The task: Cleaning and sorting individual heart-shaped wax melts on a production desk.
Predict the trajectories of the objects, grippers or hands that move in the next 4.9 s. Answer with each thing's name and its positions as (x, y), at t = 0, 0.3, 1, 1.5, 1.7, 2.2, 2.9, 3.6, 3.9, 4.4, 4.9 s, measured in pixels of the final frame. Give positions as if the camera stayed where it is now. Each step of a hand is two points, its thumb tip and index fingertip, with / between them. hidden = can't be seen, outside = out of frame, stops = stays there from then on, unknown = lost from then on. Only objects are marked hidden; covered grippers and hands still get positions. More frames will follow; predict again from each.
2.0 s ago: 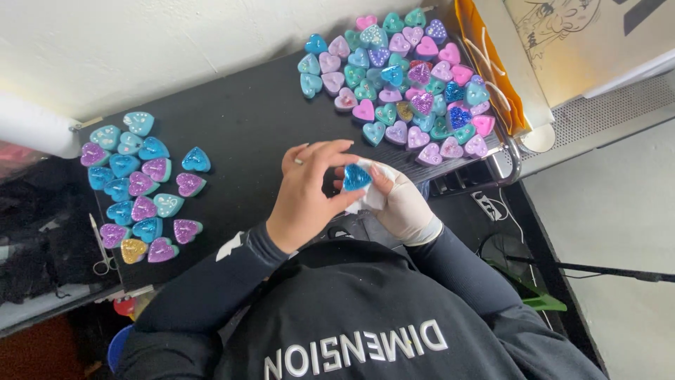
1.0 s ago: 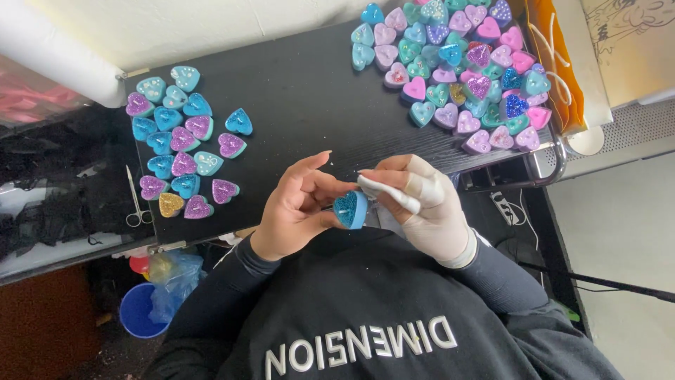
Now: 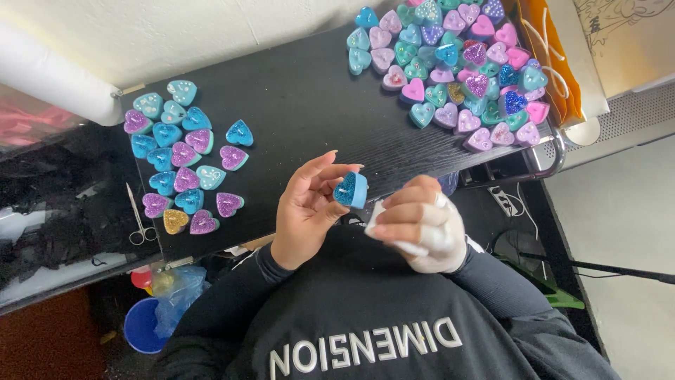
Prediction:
blue glitter heart wax melt: (351, 190) (361, 193) (354, 205) (351, 201) (350, 204) (347, 213) (346, 193) (363, 224) (359, 213) (348, 208) (352, 201)
white wipe: (384, 224) (395, 198) (404, 211) (395, 216) (395, 212) (388, 215) (373, 207) (381, 205) (385, 203) (402, 205) (399, 185)
left hand: (347, 207)/(333, 153) (356, 211)/(349, 165) (355, 223)/(367, 177) (359, 227)/(368, 184) (354, 225)/(363, 181) (349, 236)/(367, 190) (343, 207)/(349, 173) (357, 234)/(364, 213) (351, 219)/(361, 206) (349, 226)/(357, 170) (354, 224)/(363, 180)
right hand: (375, 240)/(375, 232) (370, 212)/(374, 177) (389, 204)/(397, 192) (377, 210)/(380, 209) (385, 208)/(383, 207) (371, 209)/(370, 202) (361, 224)/(358, 215) (371, 215)/(355, 207) (369, 218)/(357, 196) (415, 186)/(392, 179) (396, 182)/(393, 171)

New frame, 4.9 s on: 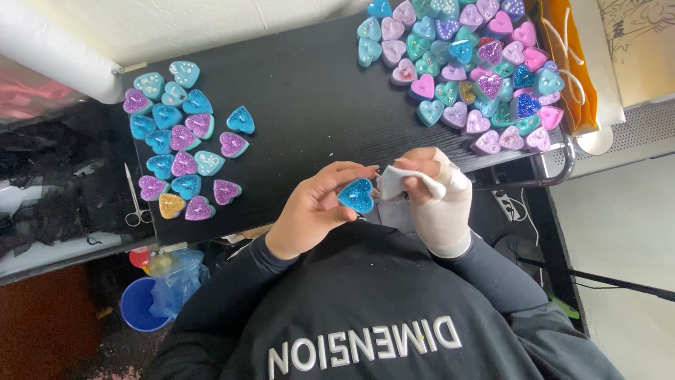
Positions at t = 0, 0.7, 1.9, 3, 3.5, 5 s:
blue glitter heart wax melt: (356, 196) (365, 186) (360, 178) (267, 189) (249, 165) (249, 165)
white wipe: (405, 183) (417, 191) (422, 206) (399, 177) (400, 173) (414, 172)
purple glitter and mint heart wax melt: (488, 85) (488, 85) (488, 85) (488, 85) (488, 85) (502, 77)
left hand: (357, 220)/(369, 176) (374, 219)/(361, 167) (372, 194)/(355, 167) (275, 198)/(255, 178) (214, 254)/(149, 282) (499, 105)/(521, 65)
right hand: (402, 179)/(400, 168) (412, 187)/(414, 178) (433, 208)/(424, 199) (404, 161)/(398, 148) (405, 157)/(400, 144) (419, 162)/(409, 148)

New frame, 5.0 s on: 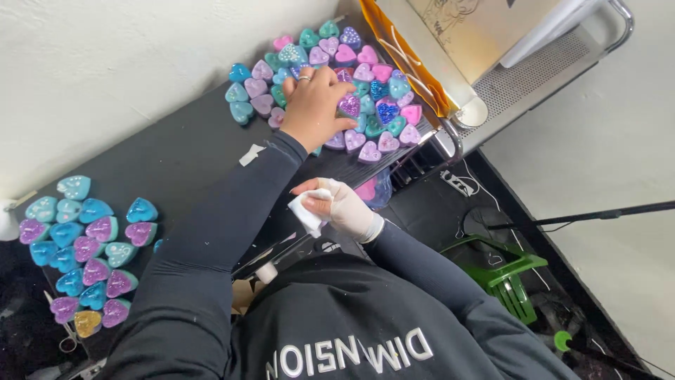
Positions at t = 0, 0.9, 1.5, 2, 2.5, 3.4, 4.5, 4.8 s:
white wipe: (308, 211) (289, 190) (240, 271) (264, 228) (251, 244) (238, 270) (241, 233) (226, 268)
purple glitter and mint heart wax melt: (349, 104) (254, 216) (232, 219) (244, 230) (234, 255) (240, 257) (235, 233) (233, 240)
left hand: (354, 128)/(353, 92) (259, 232)/(243, 197) (216, 240)/(206, 206) (215, 257)/(228, 211) (202, 274)/(210, 218) (233, 277)/(167, 245) (191, 269)/(209, 219) (195, 269)/(214, 220)
right hand: (306, 201)/(296, 192) (288, 182)/(281, 169) (240, 270)/(219, 255) (266, 227)/(259, 204) (251, 238)/(240, 234) (240, 288)/(235, 292) (240, 270)/(214, 282) (237, 287)/(227, 297)

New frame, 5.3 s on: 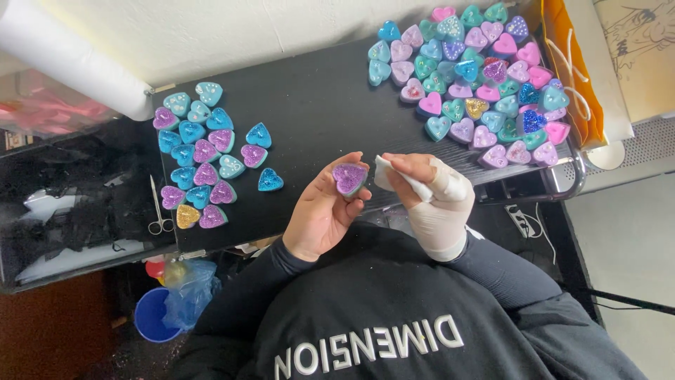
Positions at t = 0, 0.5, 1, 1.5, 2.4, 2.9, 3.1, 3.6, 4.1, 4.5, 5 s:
white wipe: (395, 177) (380, 165) (356, 201) (398, 197) (401, 186) (388, 197) (401, 192) (399, 193) (410, 192) (417, 192) (419, 191)
purple glitter and mint heart wax melt: (350, 178) (353, 160) (345, 163) (350, 199) (340, 174) (358, 192) (326, 196) (239, 102) (253, 110) stops
left hand: (331, 175)/(355, 156) (351, 172)/(348, 140) (340, 178)/(344, 137) (336, 202)/(363, 169) (323, 185)/(349, 158) (365, 206)/(358, 180) (336, 208)/(327, 181) (244, 113)/(233, 92) (354, 102)/(344, 72) (485, 93)/(475, 63) (477, 82)/(478, 55)
right hand: (390, 175)/(390, 162) (370, 166)/(379, 136) (354, 204)/(349, 198) (403, 199)/(401, 184) (411, 186)/(413, 159) (394, 176)/(372, 154) (410, 170)/(388, 143) (407, 175)/(391, 160) (418, 178)/(400, 160) (425, 176)/(407, 160) (427, 176)/(405, 158)

